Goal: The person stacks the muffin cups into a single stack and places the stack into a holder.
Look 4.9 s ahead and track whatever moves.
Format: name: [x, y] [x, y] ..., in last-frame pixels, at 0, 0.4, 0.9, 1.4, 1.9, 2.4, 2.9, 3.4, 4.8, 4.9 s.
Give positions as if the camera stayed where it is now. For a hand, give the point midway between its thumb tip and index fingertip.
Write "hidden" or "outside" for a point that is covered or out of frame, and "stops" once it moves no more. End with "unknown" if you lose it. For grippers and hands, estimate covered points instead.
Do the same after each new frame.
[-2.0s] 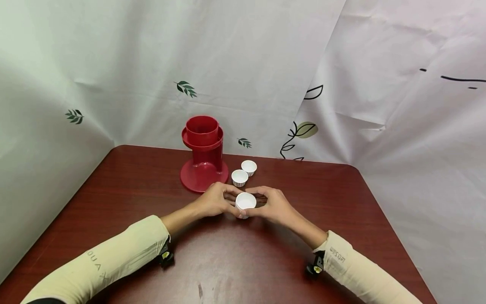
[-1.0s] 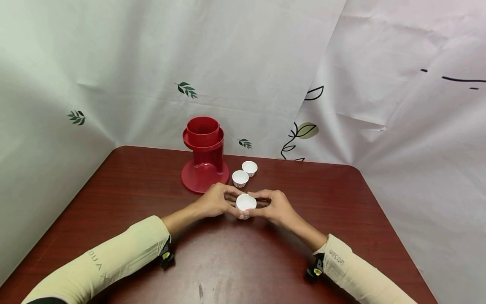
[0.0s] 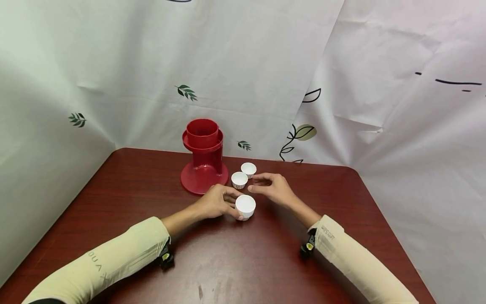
white paper muffin cup: [239, 180] [239, 180] [239, 180] [239, 179] [237, 179] [243, 179] [250, 177] [256, 178] [250, 191] [250, 192]
right hand: [246, 184] [244, 183] [239, 182] [237, 181] [235, 180] [238, 180] [246, 178] [252, 179] [247, 192] [247, 193]

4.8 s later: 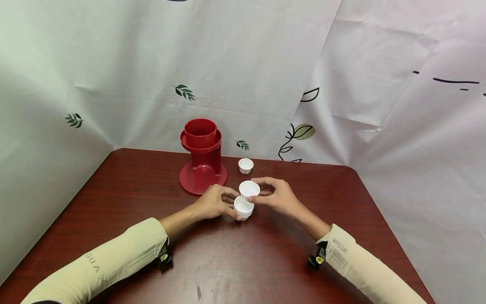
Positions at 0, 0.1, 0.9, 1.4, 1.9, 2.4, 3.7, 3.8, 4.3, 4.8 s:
white paper muffin cup: [249, 191] [248, 192] [246, 201] stops
right hand: [246, 192] [246, 193] [243, 202] [243, 205] [245, 207] [244, 207] [250, 171] [250, 169] [247, 165] [245, 168]

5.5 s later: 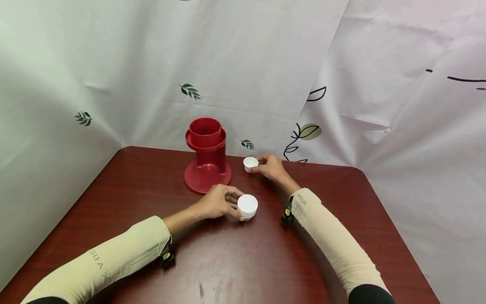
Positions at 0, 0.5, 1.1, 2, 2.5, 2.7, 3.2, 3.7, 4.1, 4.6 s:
white paper muffin cup: [251, 164] [252, 163] [257, 163] [263, 171] [264, 176] [265, 179] [266, 183] [263, 188] [258, 192] [252, 198]
right hand: [249, 166] [250, 165] [255, 164] [262, 172] [264, 178] [264, 180] [265, 185] [262, 190] [258, 195] [253, 200]

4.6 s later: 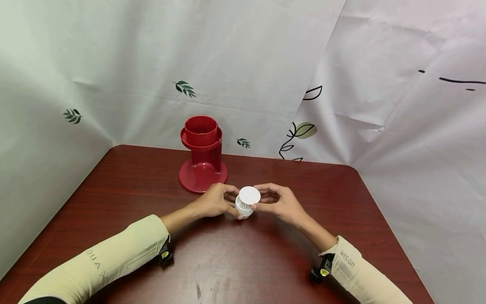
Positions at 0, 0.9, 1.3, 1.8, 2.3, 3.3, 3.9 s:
stack of white muffin cups: [245, 209] [244, 210] [245, 207] [245, 207] [244, 206] [237, 195] [224, 172]
white paper muffin cup: [249, 198] [246, 203] [245, 203] [245, 203] [244, 202] [237, 191] [224, 168]
left hand: [240, 210] [240, 210] [240, 210] [240, 209] [238, 207] [230, 195] [215, 173]
right hand: [249, 199] [246, 204] [246, 204] [245, 204] [246, 206] [238, 196] [226, 174]

